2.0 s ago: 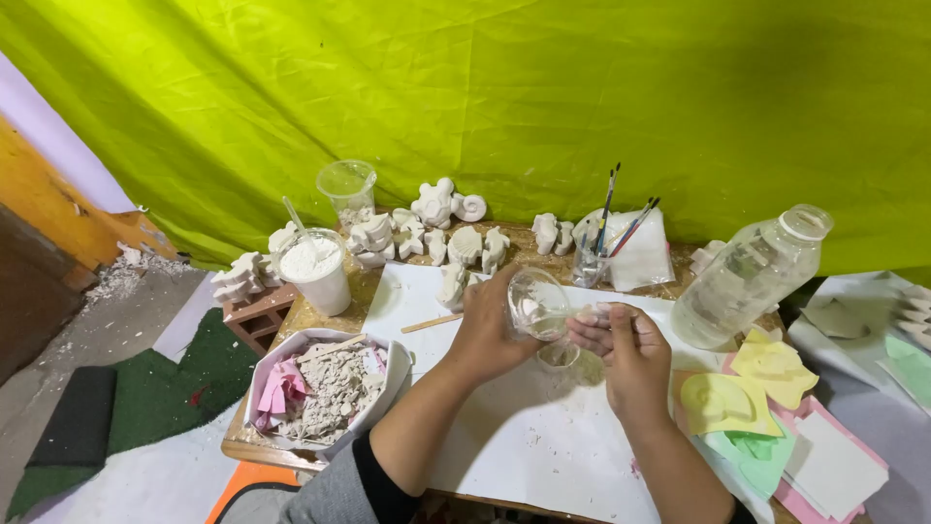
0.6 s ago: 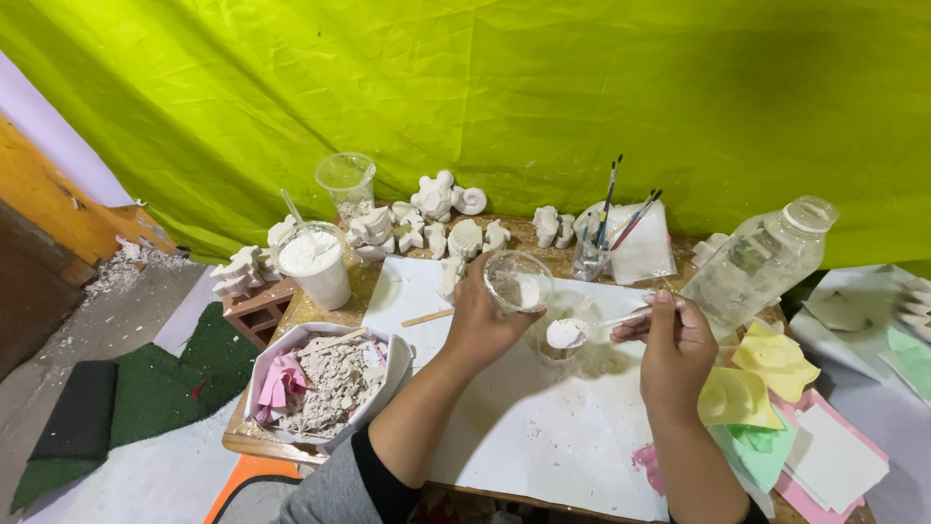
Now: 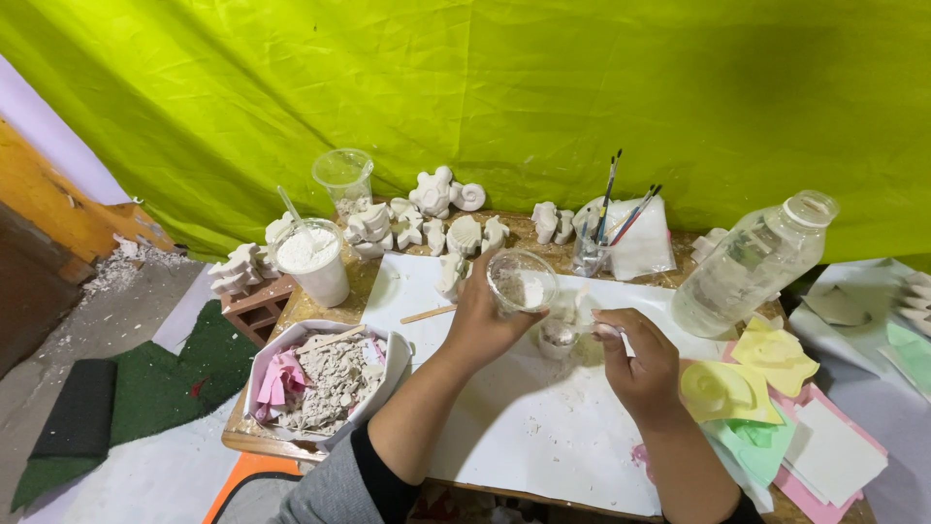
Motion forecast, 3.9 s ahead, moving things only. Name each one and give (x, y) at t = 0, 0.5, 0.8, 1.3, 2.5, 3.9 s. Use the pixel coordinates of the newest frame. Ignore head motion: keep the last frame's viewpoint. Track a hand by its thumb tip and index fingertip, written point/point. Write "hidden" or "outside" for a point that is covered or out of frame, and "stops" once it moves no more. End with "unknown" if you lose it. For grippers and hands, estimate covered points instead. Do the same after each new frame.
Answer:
clear plastic cup with some plaster powder: (521, 282) (525, 285) (528, 288) stops
clear plastic spoon: (589, 329) (589, 331) (637, 322) (561, 318) (571, 311) (565, 298)
left hand: (547, 314)/(498, 253) (548, 318)/(499, 254) (548, 322)/(508, 254) (545, 332)/(524, 261) (544, 325)/(526, 258) (541, 329)/(515, 258)
right hand: (602, 324)/(594, 315) (618, 339)/(608, 333) (708, 351)/(688, 336) (589, 333)/(573, 324) (602, 310)/(590, 307) (607, 311)/(606, 291)

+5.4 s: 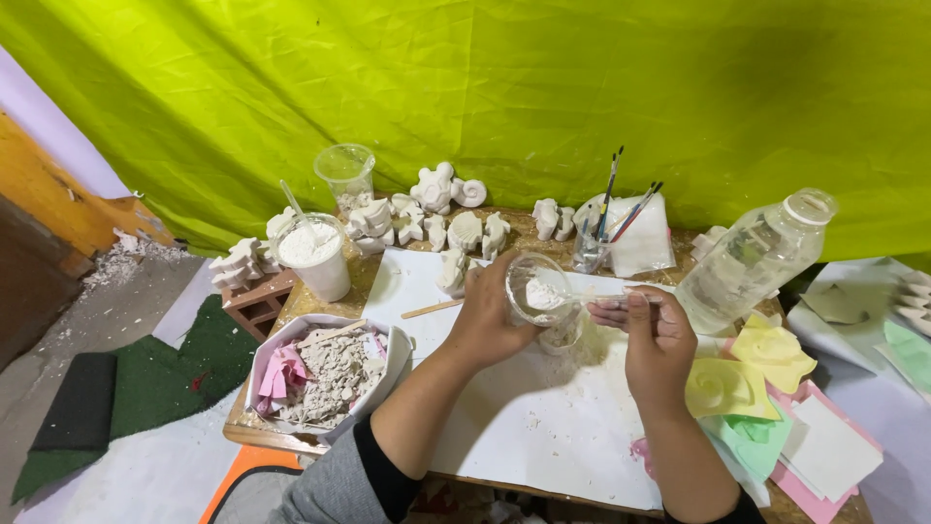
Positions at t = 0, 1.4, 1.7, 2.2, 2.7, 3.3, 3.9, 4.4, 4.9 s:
clear plastic cup with some plaster powder: (538, 290) (515, 274) (515, 274) (517, 275) (538, 293) (543, 297) (546, 299) (538, 292) (521, 276)
clear plastic spoon: (577, 297) (599, 323) (600, 323) (611, 302) (587, 290) (565, 319) (570, 302) (577, 295) (613, 298)
left hand: (549, 325)/(520, 254) (539, 302)/(491, 242) (536, 301)/(492, 242) (538, 306)/(497, 247) (548, 329)/(525, 253) (552, 336)/(534, 261) (549, 338)/(534, 259) (548, 328)/(524, 252) (539, 308)/(498, 244)
right hand: (642, 296)/(628, 292) (636, 291)/(628, 300) (642, 288)/(631, 302) (688, 285)/(673, 295) (662, 296)/(638, 297) (581, 328)/(565, 322) (625, 296)/(604, 297) (651, 289)/(635, 291) (697, 282)/(682, 289)

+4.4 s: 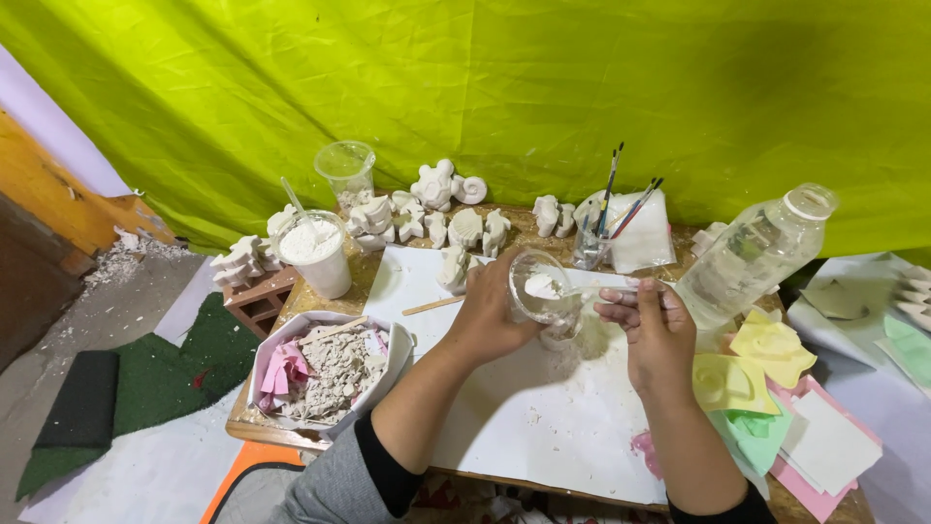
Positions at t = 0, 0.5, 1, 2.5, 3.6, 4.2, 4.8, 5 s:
clear plastic cup with some plaster powder: (538, 288) (522, 273) (523, 271) (454, 246) (403, 247) stops
clear plastic spoon: (577, 291) (614, 294) (608, 310) (492, 247) (435, 226) (423, 238) stops
left hand: (548, 324)/(524, 249) (540, 304)/(498, 241) (539, 305)/(498, 243) (494, 255)/(420, 225) (441, 251)/(352, 247) (520, 278)/(489, 242) (567, 366)/(561, 316) (574, 366)/(562, 320)
right hand: (652, 285)/(636, 287) (698, 278)/(683, 285) (658, 290)/(645, 293) (639, 298)/(670, 271) (746, 292)/(789, 289) (743, 280)/(844, 276) (705, 263)/(802, 258) (703, 262)/(800, 259)

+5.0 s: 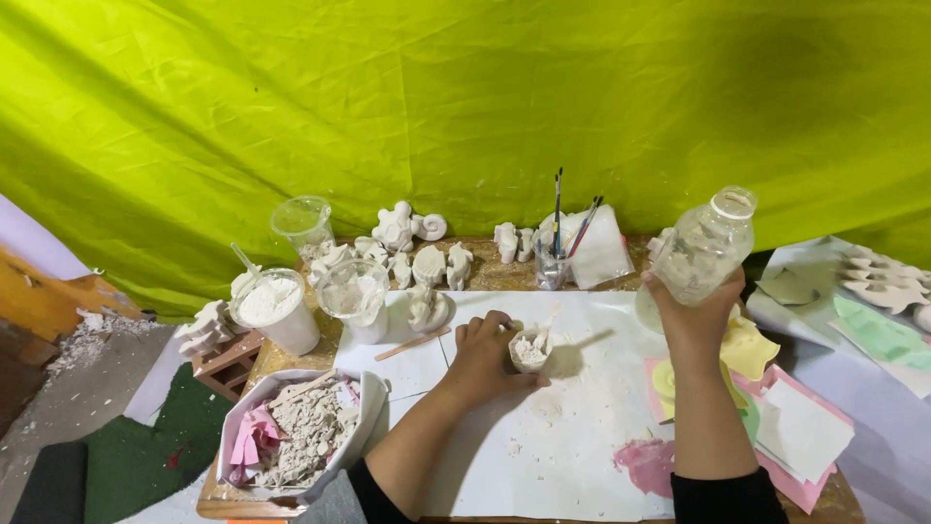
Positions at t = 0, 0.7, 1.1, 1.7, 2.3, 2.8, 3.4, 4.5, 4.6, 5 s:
small plastic mixing cup: (529, 351) (521, 336) (532, 344) (558, 342) (651, 265) (624, 277) (568, 302) (538, 319) stops
plaster-coated stirring stick: (547, 325) (537, 304) (549, 311) (574, 307) (655, 225) (625, 234) (568, 263) (546, 276) stops
clear plastic water bottle: (700, 255) (696, 260) (697, 260) (697, 258) (700, 247) (667, 263) (615, 278) (592, 290) stops
left hand: (541, 385)/(526, 340) (535, 364)/(529, 340) (547, 373)/(536, 348) (584, 367)/(565, 339) (676, 288)/(633, 281) (639, 299)/(601, 278) (589, 313)/(555, 298) (561, 330)/(529, 306) stops
right hand: (647, 266)/(734, 252) (650, 270)/(727, 254) (651, 269)/(728, 255) (648, 269)/(729, 250) (649, 269)/(728, 244) (617, 281)/(697, 241) (591, 298)/(647, 256) (579, 299)/(618, 267) (582, 299)/(619, 267) (588, 294)/(619, 269)

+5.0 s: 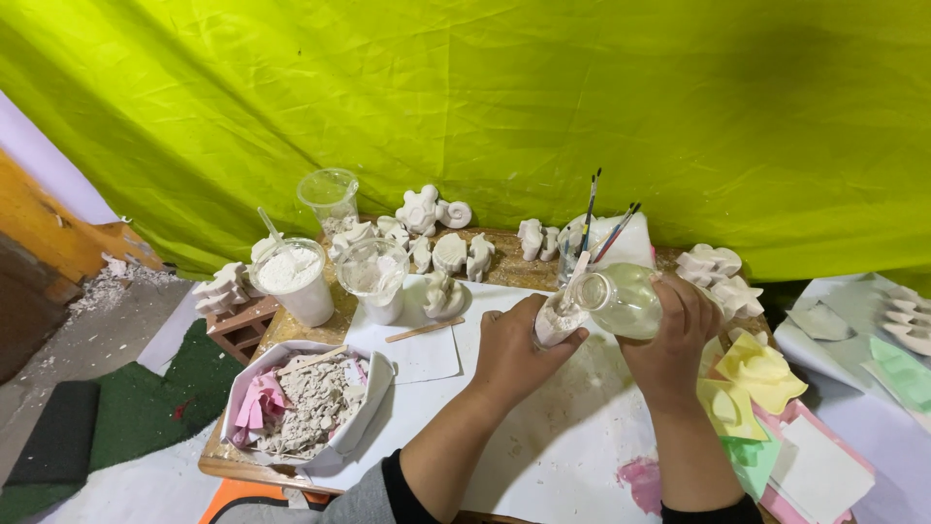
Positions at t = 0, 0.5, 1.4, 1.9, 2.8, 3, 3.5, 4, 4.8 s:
small plastic mixing cup: (559, 320) (558, 319) (561, 319) (561, 321) (557, 324) (558, 320) (560, 321) (571, 338) (574, 342)
plaster-coated stirring stick: (575, 279) (574, 279) (578, 278) (575, 283) (573, 288) (574, 283) (573, 286) (588, 312) (594, 335)
clear plastic water bottle: (621, 300) (622, 299) (626, 297) (681, 279) (721, 279) stops
left hand: (584, 334)/(553, 310) (579, 334)/(552, 310) (588, 337)/(560, 312) (592, 337)/(564, 315) (584, 338)/(563, 315) (583, 340)/(561, 317) (590, 339)/(565, 316) (599, 368)/(575, 333) (594, 374)/(578, 343)
right hand: (612, 303)/(651, 281) (613, 303)/(650, 280) (604, 304)/(656, 278) (636, 297)/(724, 266) (678, 290)/(764, 270) (676, 291)/(762, 272) (709, 286)/(811, 289) (597, 315)/(592, 307) (598, 339)/(600, 327)

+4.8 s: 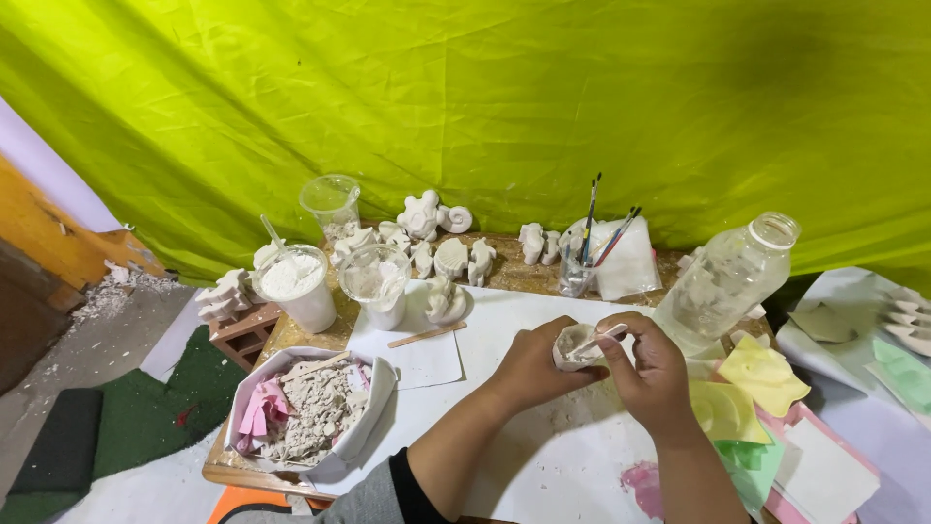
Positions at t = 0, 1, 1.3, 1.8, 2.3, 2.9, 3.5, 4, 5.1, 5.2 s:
left hand: (598, 379)/(581, 349) (593, 375)/(581, 342) (594, 376)/(579, 342) (595, 378)/(583, 337) (604, 379)/(583, 338) (594, 376)/(581, 337) (599, 374)/(585, 342) (601, 369)/(582, 341) (596, 362)/(578, 339) (593, 358)/(575, 332)
right hand: (602, 345)/(603, 332) (591, 354)/(591, 340) (602, 346)/(600, 337) (591, 342)/(589, 344) (614, 337)/(613, 339) (593, 346)/(592, 345) (613, 333)/(612, 329) (616, 330)/(618, 328) (614, 333)/(614, 333) (604, 339)/(604, 338)

